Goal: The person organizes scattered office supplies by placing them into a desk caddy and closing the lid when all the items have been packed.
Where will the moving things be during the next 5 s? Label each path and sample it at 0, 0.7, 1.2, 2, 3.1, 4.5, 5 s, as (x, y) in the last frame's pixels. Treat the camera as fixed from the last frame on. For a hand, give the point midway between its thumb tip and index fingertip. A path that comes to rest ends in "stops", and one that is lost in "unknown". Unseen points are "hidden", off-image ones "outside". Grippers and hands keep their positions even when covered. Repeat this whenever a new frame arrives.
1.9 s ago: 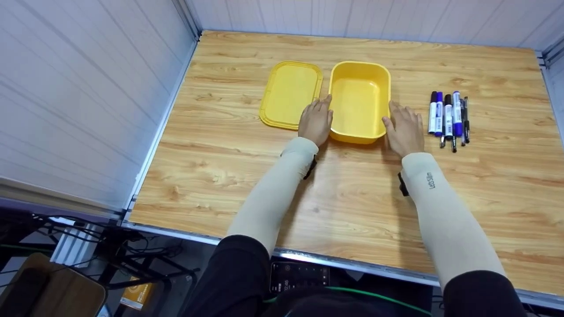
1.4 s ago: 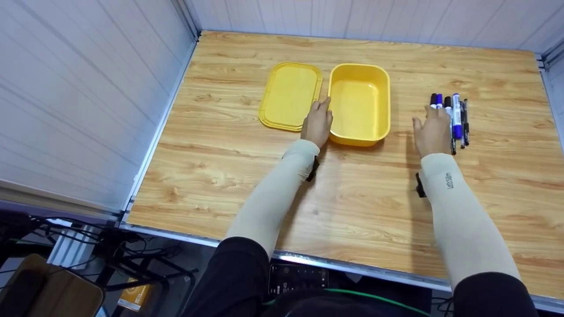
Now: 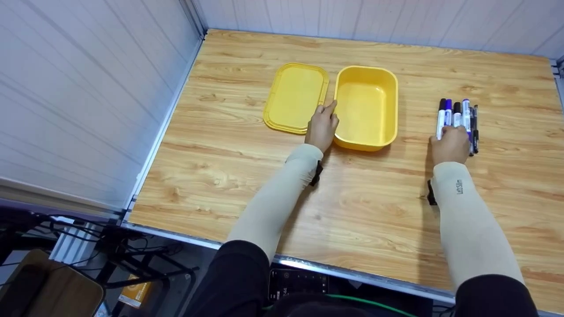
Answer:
white marker with black cap: (441, 120) (436, 122) (429, 116) (427, 116) (419, 110) (405, 99) (398, 100)
right hand: (434, 132) (430, 135) (423, 126) (423, 125) (414, 123) (395, 110) (391, 106)

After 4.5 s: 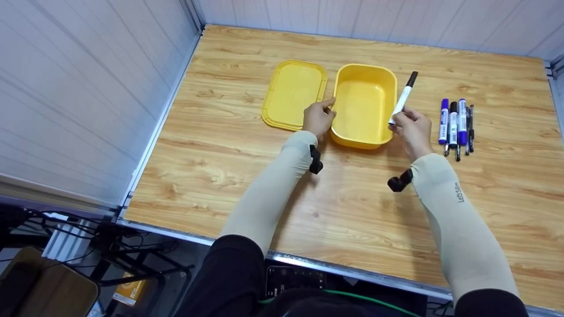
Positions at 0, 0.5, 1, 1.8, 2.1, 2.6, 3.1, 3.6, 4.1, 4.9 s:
white marker with black cap: (404, 98) (398, 98) (382, 98) (362, 97) (355, 99) (347, 103) (342, 106) stops
right hand: (393, 108) (390, 105) (377, 104) (357, 102) (351, 104) (344, 108) (339, 112) (337, 112) (337, 112) (381, 82)

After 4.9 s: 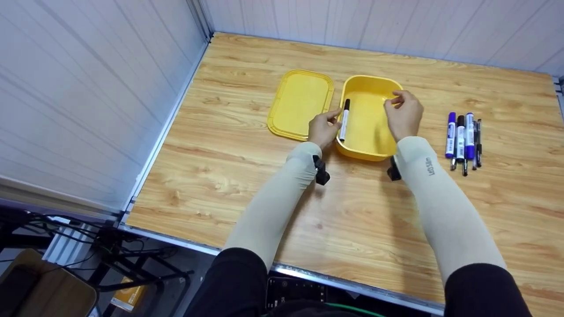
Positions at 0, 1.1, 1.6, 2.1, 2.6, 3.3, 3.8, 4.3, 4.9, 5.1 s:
white marker with blue cap: (450, 135) (450, 135) (452, 134) (451, 134) (447, 133) (443, 128) (437, 122) (428, 117) (419, 115) (415, 114)
right hand: (388, 94) (455, 127) (446, 133) (444, 135) (440, 134) (438, 127) (433, 122) (424, 117) (413, 115) (410, 114)

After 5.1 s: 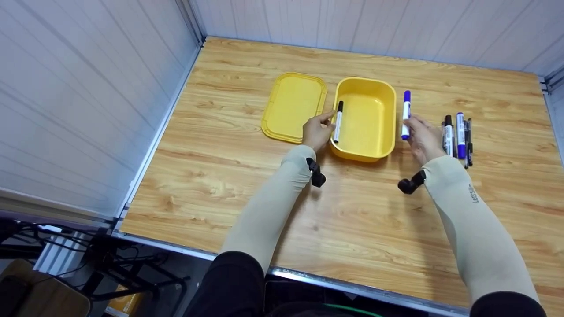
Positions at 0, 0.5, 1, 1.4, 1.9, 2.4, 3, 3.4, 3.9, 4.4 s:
white marker with blue cap: (406, 115) (395, 115) (387, 113) (384, 112) (373, 111) (359, 113) (352, 116) (348, 121) (343, 124) (342, 123)
right hand: (402, 115) (391, 115) (385, 114) (381, 112) (370, 112) (355, 114) (348, 118) (344, 122) (339, 125) (338, 125)

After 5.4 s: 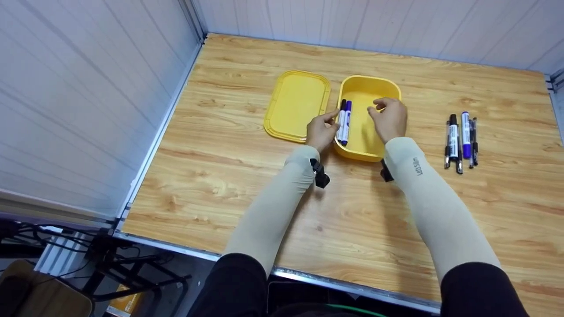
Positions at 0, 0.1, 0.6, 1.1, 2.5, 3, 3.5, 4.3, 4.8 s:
thin black gel pen: (448, 144) (448, 144) (448, 144) (448, 144) (439, 140) (440, 136) (436, 133) (432, 130) (424, 129)
right hand: (369, 103) (376, 101) (422, 108) (449, 128) (434, 132) (433, 127) (432, 125) (427, 123) (420, 120)

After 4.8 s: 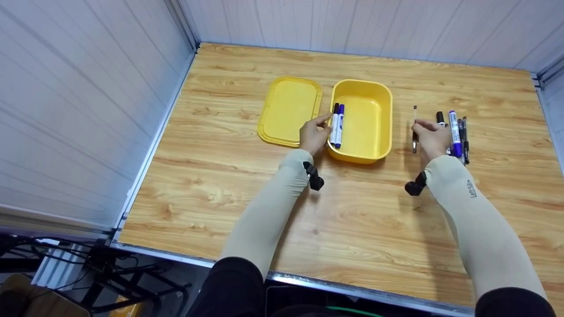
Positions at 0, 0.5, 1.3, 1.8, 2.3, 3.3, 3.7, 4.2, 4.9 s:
thin black gel pen: (414, 129) (406, 129) (390, 125) (388, 124) (377, 123) (351, 127) (347, 129) stops
right hand: (411, 121) (401, 120) (387, 116) (385, 115) (374, 114) (349, 120) (345, 123) (342, 123) (357, 105)

